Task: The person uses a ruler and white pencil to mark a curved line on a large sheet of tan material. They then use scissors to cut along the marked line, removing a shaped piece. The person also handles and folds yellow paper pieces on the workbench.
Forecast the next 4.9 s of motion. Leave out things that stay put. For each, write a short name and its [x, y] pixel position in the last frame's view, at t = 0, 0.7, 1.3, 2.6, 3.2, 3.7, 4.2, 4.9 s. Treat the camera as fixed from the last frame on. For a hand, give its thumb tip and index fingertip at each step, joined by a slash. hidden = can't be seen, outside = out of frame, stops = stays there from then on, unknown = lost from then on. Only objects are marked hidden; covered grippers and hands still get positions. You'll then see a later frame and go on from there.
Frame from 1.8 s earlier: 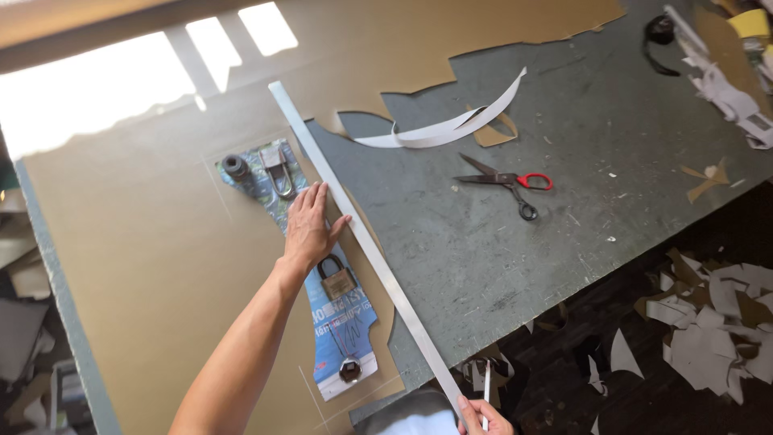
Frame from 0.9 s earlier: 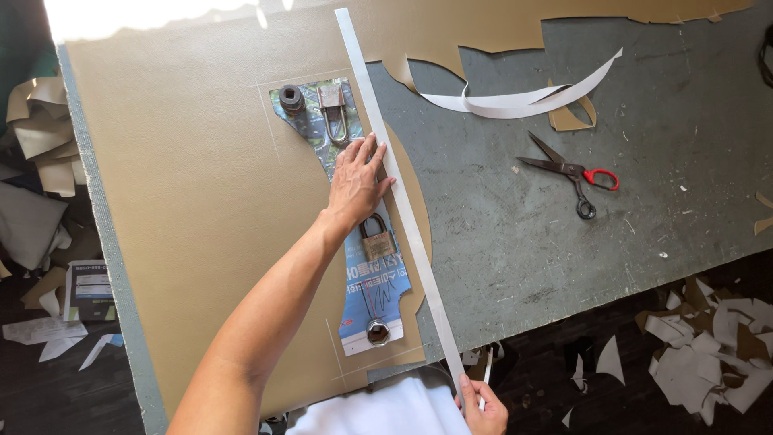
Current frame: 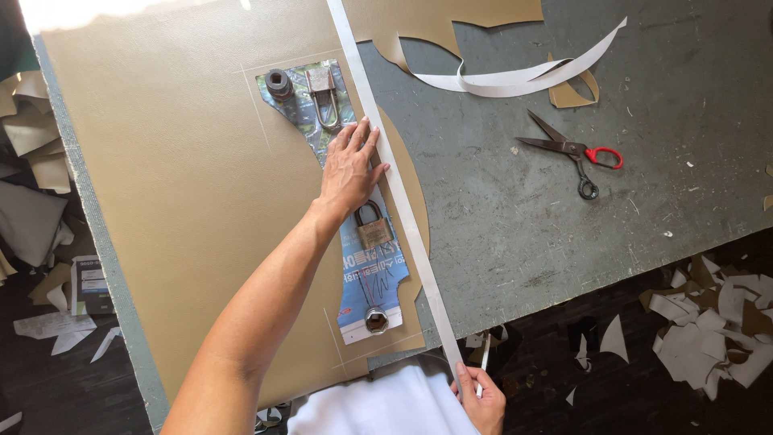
long metal ruler: [396, 184] [395, 186] [393, 184] [391, 161] [384, 156] [389, 167] [397, 168] [413, 187]
white pencil: [483, 364] [482, 362] [479, 362] [388, 156] [394, 192] [423, 223] [358, 61] [488, 306]
left hand: [386, 168]/[374, 128] [384, 170]/[373, 130] [383, 167]/[372, 127] [361, 70]/[361, 49] [370, 56]/[367, 45] [362, 49]/[368, 42] [356, 32]/[363, 30] [373, 28]/[383, 20]
right hand: [459, 368]/[454, 373] [459, 366]/[454, 374] [457, 366]/[451, 372] [387, 167]/[387, 146] [402, 227]/[401, 205] [426, 239]/[423, 211] [365, 85]/[364, 66] [482, 323]/[484, 304]

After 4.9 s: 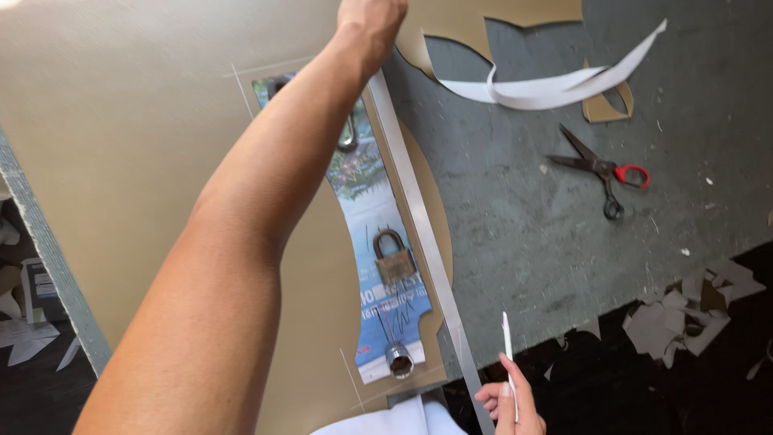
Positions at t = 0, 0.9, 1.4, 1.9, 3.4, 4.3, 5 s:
long metal ruler: [423, 217] [416, 299] stops
white pencil: [510, 362] [439, 363] [443, 373] [406, 390] [415, 367] [426, 379] [430, 385]
shiny metal socket: [400, 361] [400, 361] [400, 361] [403, 383] [400, 404] stops
left hand: [381, 33]/[393, 23] [377, 397]/[377, 364] [382, 390]/[378, 363] [380, 393]/[377, 364] [379, 393]/[375, 359] stops
right hand: [505, 383]/[504, 357] [427, 391]/[429, 367] [429, 375]/[444, 364] [387, 414]/[386, 387] [400, 352]/[394, 341] [407, 360]/[400, 348] [411, 367]/[407, 358]

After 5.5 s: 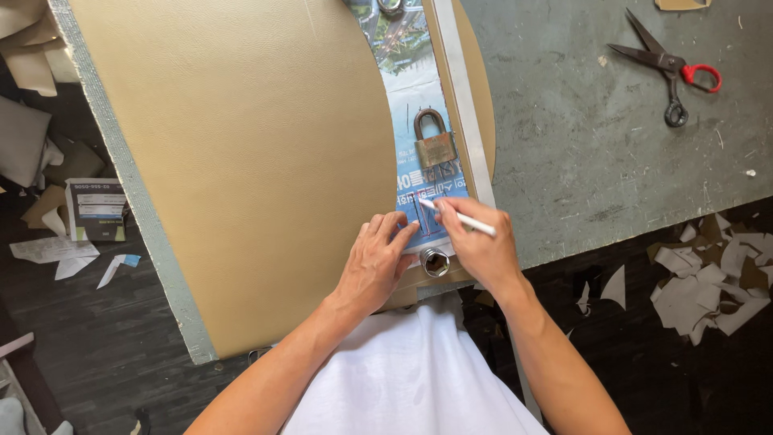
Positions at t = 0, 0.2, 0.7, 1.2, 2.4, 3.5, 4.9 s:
long metal ruler: [475, 147] [475, 147] [477, 140] [552, 55] [475, 82] stops
white pencil: [459, 217] [471, 228] [542, 305] [662, 202] [679, 150] stops
red and black scissors: [670, 64] [670, 64] [670, 64] [670, 64] [662, 69] [489, 283] [466, 300]
left hand: [412, 260]/[416, 225] [413, 259]/[417, 225] [419, 272]/[423, 225] [443, 265]/[441, 226] [458, 272]/[466, 271] [450, 281]/[455, 275] [456, 286]/[459, 281]
right hand: [440, 207]/[437, 202] [460, 218]/[453, 208] [512, 298]/[529, 285] [635, 207]/[644, 185] [668, 116]/[670, 63] [552, 282]/[534, 253] [521, 296]/[512, 268]

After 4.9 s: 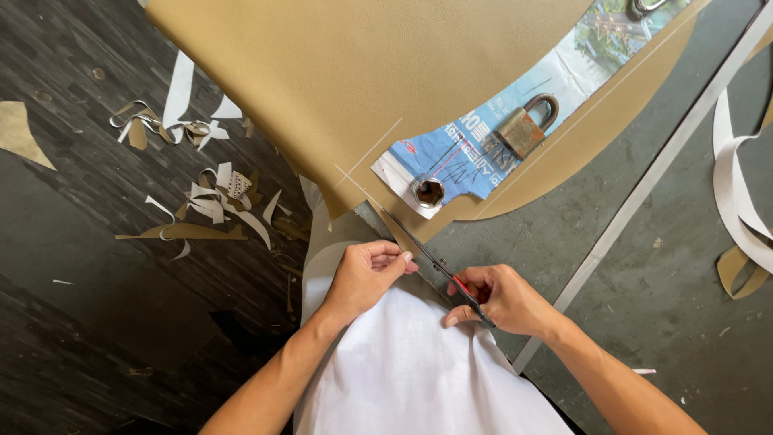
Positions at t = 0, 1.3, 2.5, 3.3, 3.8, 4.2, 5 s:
red and black scissors: [442, 271] [411, 248] [408, 236] [400, 309] [368, 272] [377, 264] [377, 255]
left hand: [408, 260]/[410, 261] [406, 265]/[411, 260] [406, 263]/[413, 258] [439, 207]/[488, 184] [435, 199]/[489, 179] [434, 194]/[489, 179] [439, 188]/[487, 179]
right hand: [445, 324]/[457, 302] [417, 303]/[425, 282] [409, 290]/[418, 275] [362, 342]/[365, 327] [311, 280]/[331, 275] [316, 278]/[333, 274] [316, 260]/[328, 265]

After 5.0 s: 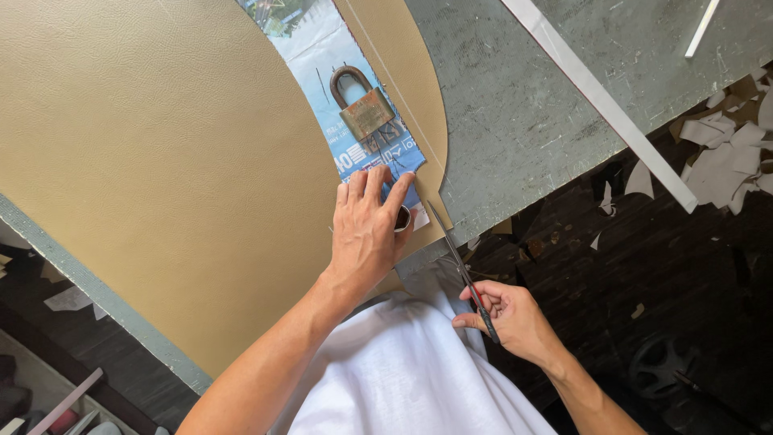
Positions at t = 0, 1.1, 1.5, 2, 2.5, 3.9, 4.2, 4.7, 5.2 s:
red and black scissors: [464, 272] [426, 272] [394, 281] [378, 264] [362, 259] [439, 245] [453, 229] [455, 220] [459, 215]
left hand: [410, 216]/[409, 173] [391, 214]/[404, 183] [382, 216]/[398, 187] [371, 221]/[391, 183] [365, 221]/[385, 183] [369, 216]/[389, 171] [360, 217]/[390, 171] [364, 219]/[391, 167] [367, 217]/[390, 164]
right hand: [454, 326]/[464, 309] [406, 324]/[412, 310] [370, 324]/[375, 314] [349, 304]/[351, 300] [334, 294]/[330, 297] [430, 295]/[437, 285] [447, 282]/[455, 268] [454, 275]/[460, 258] [454, 268]/[464, 253]

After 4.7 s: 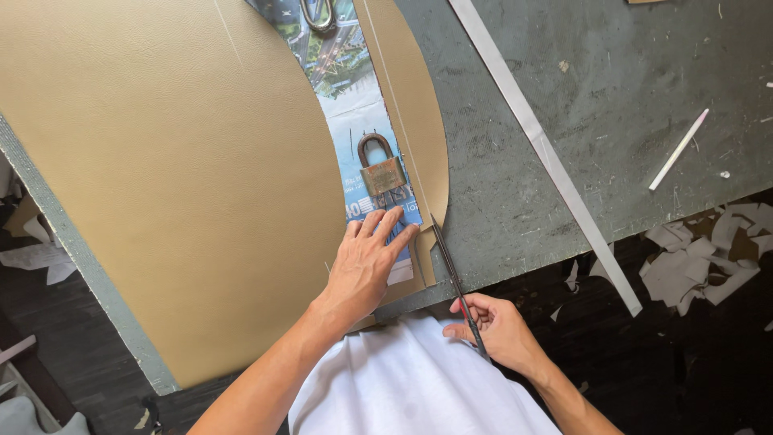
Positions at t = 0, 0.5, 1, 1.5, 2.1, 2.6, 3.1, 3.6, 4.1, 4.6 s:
red and black scissors: [455, 282] [459, 277] [452, 265] [446, 244] [438, 214] [432, 188] [427, 163] [433, 158] [428, 131] [416, 77]
left hand: [377, 264]/[413, 225] [380, 263]/[413, 221] [380, 264]/[413, 222] [383, 265]/[412, 222] [388, 259]/[413, 220] [386, 257]/[413, 216] [392, 256]/[413, 212] [446, 243]/[432, 203] [448, 237]/[432, 201] [446, 234]/[450, 186]
right hand: [445, 332]/[452, 317] [446, 325]/[457, 312] [438, 315]/[451, 302] [433, 293]/[444, 280] [424, 261]/[435, 250] [419, 234]/[430, 226] [413, 206]/[422, 203] [423, 198]/[432, 203] [414, 174]/[423, 172] [398, 120]/[408, 122]

